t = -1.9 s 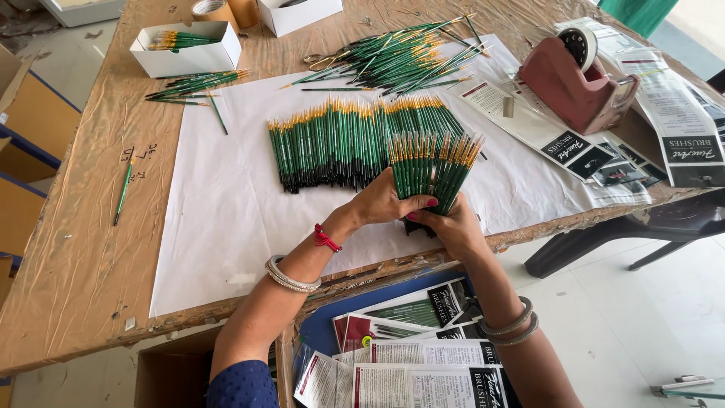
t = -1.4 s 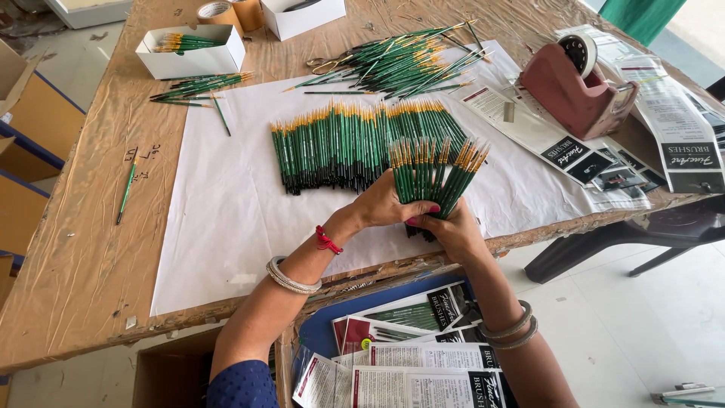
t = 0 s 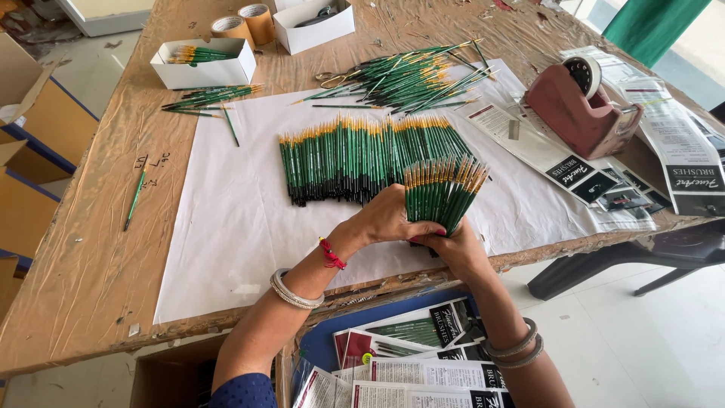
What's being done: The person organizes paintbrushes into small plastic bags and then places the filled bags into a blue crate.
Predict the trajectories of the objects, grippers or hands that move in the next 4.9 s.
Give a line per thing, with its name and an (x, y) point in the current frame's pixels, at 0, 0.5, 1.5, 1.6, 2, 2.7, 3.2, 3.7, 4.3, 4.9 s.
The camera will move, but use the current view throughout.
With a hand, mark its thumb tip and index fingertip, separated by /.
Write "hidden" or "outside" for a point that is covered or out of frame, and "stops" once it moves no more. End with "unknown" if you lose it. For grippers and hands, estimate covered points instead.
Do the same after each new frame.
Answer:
large bunch of green paintbrushes: (439, 199) (443, 197) (439, 196) (440, 197) (440, 195) (440, 197) (447, 193) (450, 195) (455, 196) (457, 197)
small bunch of green paintbrushes: hidden hidden hidden hidden hidden hidden hidden (394, 184) (400, 187) (409, 182)
left hand: (442, 234)/(436, 216) (438, 208)/(435, 204) (442, 206)/(444, 196) (442, 205)/(447, 193) (437, 204)/(439, 205) (406, 186)/(393, 209) (426, 176)/(421, 170) (422, 171)/(426, 170) (431, 174)/(432, 173) (445, 185)/(444, 185)

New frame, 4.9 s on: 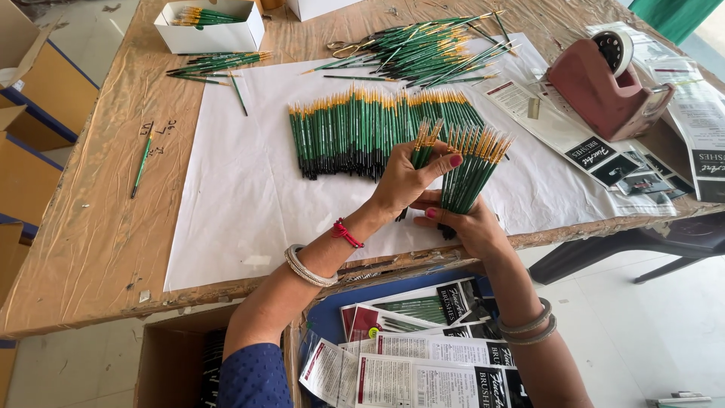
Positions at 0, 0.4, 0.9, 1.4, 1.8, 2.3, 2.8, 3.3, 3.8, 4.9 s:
large bunch of green paintbrushes: (468, 175) (469, 176) (466, 173) (482, 173) (470, 156) (461, 153) (462, 151) (443, 147) hidden (394, 197)
small bunch of green paintbrushes: (420, 156) (416, 156) (420, 158) (382, 147) (253, 186) (215, 218) stops
left hand: (457, 161)/(455, 162) (451, 156)/(450, 157) (455, 166)/(454, 160) (410, 135)/(399, 157) (271, 188)/(249, 186) (323, 183)/(339, 169) (394, 241)/(407, 221) (280, 294)/(287, 280) (327, 321)/(331, 294) (411, 227)/(412, 213)
right hand: (429, 210)/(421, 189) (430, 210)/(420, 192) (425, 210)/(416, 201) (443, 186)/(428, 191) (435, 174)/(426, 185) (428, 173)/(421, 182) (434, 169)/(422, 176) (431, 166)/(426, 183) (389, 177)/(387, 184) (381, 238)/(378, 231)

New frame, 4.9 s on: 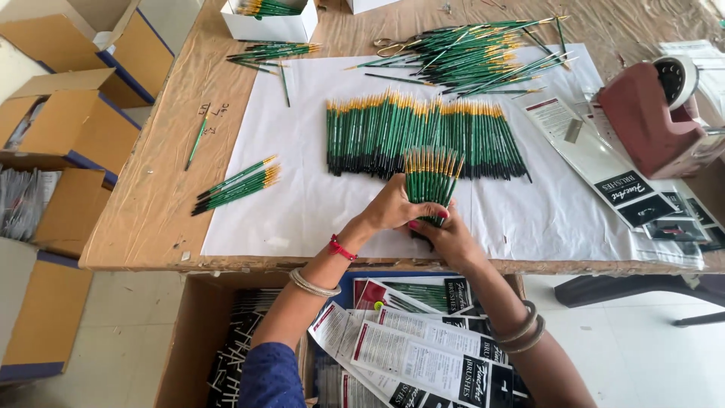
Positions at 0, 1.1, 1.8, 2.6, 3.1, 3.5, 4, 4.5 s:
large bunch of green paintbrushes: (431, 184) (422, 192) (436, 186) (450, 188) (449, 189) (449, 189) (444, 192) (460, 185)
small bunch of green paintbrushes: hidden hidden hidden (412, 172) (409, 172) (413, 175) (413, 178) (382, 168)
left hand: (443, 215)/(447, 202) (437, 222)/(449, 208) (422, 180)/(417, 172) (425, 173)/(429, 170) (432, 174)/(432, 172) (446, 181)/(444, 179) (445, 186)/(446, 183) (403, 167)/(406, 178)
right hand: (413, 224)/(411, 217) (412, 229)/(407, 225) (419, 224)/(414, 215) (427, 221)/(416, 205) (427, 222)/(415, 203) (426, 221)/(416, 205) (427, 219)/(416, 215) (434, 206)/(420, 198)

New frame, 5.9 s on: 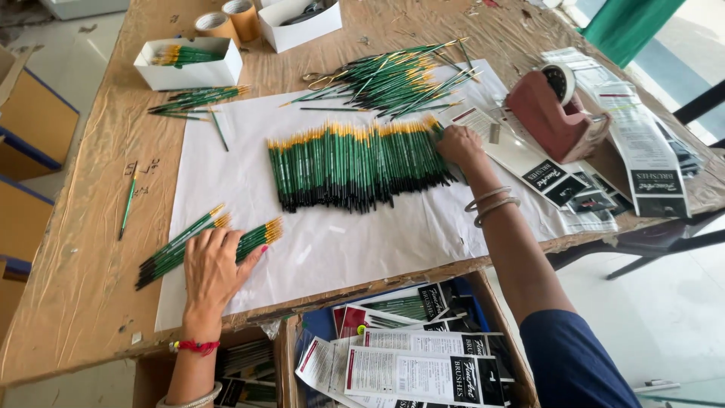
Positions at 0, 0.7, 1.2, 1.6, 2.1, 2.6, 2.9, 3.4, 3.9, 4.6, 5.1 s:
small bunch of green paintbrushes: (240, 245) (223, 251) stops
large bunch of green paintbrushes: (445, 150) (390, 204) (403, 196) (409, 199) (408, 200) (406, 201) stops
left hand: (263, 248)/(240, 235) (320, 208)/(323, 189) (413, 222)/(419, 213) (420, 232)/(419, 220) (417, 236)/(420, 222) (419, 233)/(423, 218) (417, 234)/(426, 220) (422, 240)/(423, 224) (419, 239)/(428, 220) (415, 238)/(424, 220) (397, 214)/(403, 192)
right hand: (432, 136)/(449, 138) (382, 229)/(375, 231) (393, 232)/(390, 223) (394, 241)/(391, 230) (395, 240)/(390, 239) (396, 234)/(396, 223) (398, 241)/(393, 245) (393, 243)/(390, 235) (394, 242)/(394, 233) (391, 245)/(387, 241) (388, 242)/(382, 231)

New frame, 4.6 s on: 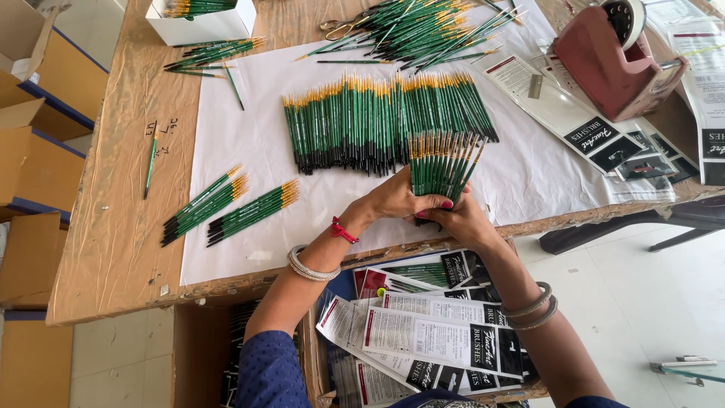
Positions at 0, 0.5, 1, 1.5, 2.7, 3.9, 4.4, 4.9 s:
large bunch of green paintbrushes: (441, 169) (444, 169) (443, 170) (446, 166) (446, 160) (444, 159) (451, 156) (453, 156)
single green paintbrush: hidden hidden (413, 163) (327, 92) hidden hidden hidden hidden
left hand: (449, 204)/(460, 185) (432, 178)/(439, 153) (424, 176)/(430, 160) (315, 73)/(323, 67) (461, 197)/(464, 186) (456, 194)/(471, 181) (455, 180)/(463, 162) (441, 147)/(434, 137)
right hand: (422, 210)/(418, 206) (420, 207)/(414, 195) (419, 209)/(414, 201) (426, 204)/(416, 195) (429, 201)/(436, 179) (427, 203)/(426, 195) (428, 196)/(423, 196) (428, 192)/(422, 184)

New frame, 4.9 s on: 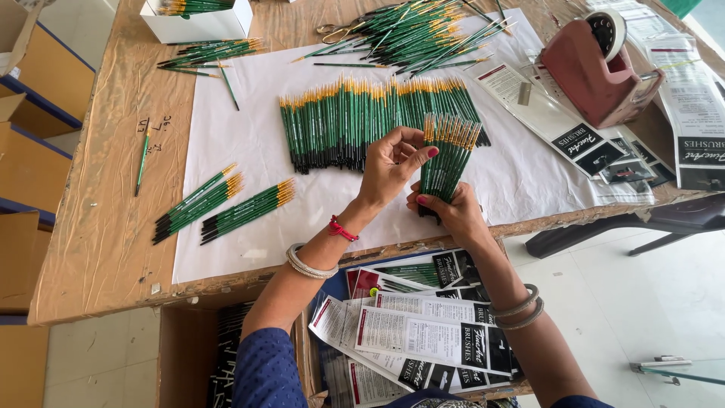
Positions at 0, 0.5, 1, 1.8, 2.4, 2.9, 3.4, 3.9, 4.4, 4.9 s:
large bunch of green paintbrushes: (445, 161) (446, 161) (454, 164) (451, 166) (453, 171) (454, 150) (484, 75) hidden hidden hidden
small bunch of green paintbrushes: hidden hidden (404, 151) (417, 153) (417, 151) (356, 199) (299, 207) (298, 211) (291, 212) (291, 212)
large bunch of green paintbrushes: hidden hidden hidden hidden hidden hidden (459, 109) (457, 114) (512, 113) (420, 162)
left hand: (434, 152)/(428, 143) (424, 142)/(427, 141) (436, 153)/(433, 152) (443, 157)/(444, 161) (438, 148)/(443, 143) (374, 207)/(352, 201) (326, 220)/(299, 193) (323, 222)/(299, 195) (312, 202)/(294, 175) (433, 191)/(440, 184)
right hand: (420, 197)/(414, 188) (423, 195)/(413, 190) (427, 195)/(415, 182) (425, 202)/(415, 194) (423, 198)/(409, 186) (452, 161)/(440, 164) (474, 90)/(487, 91) (449, 104)/(469, 96) (475, 132)/(464, 115) (406, 203)/(400, 193)

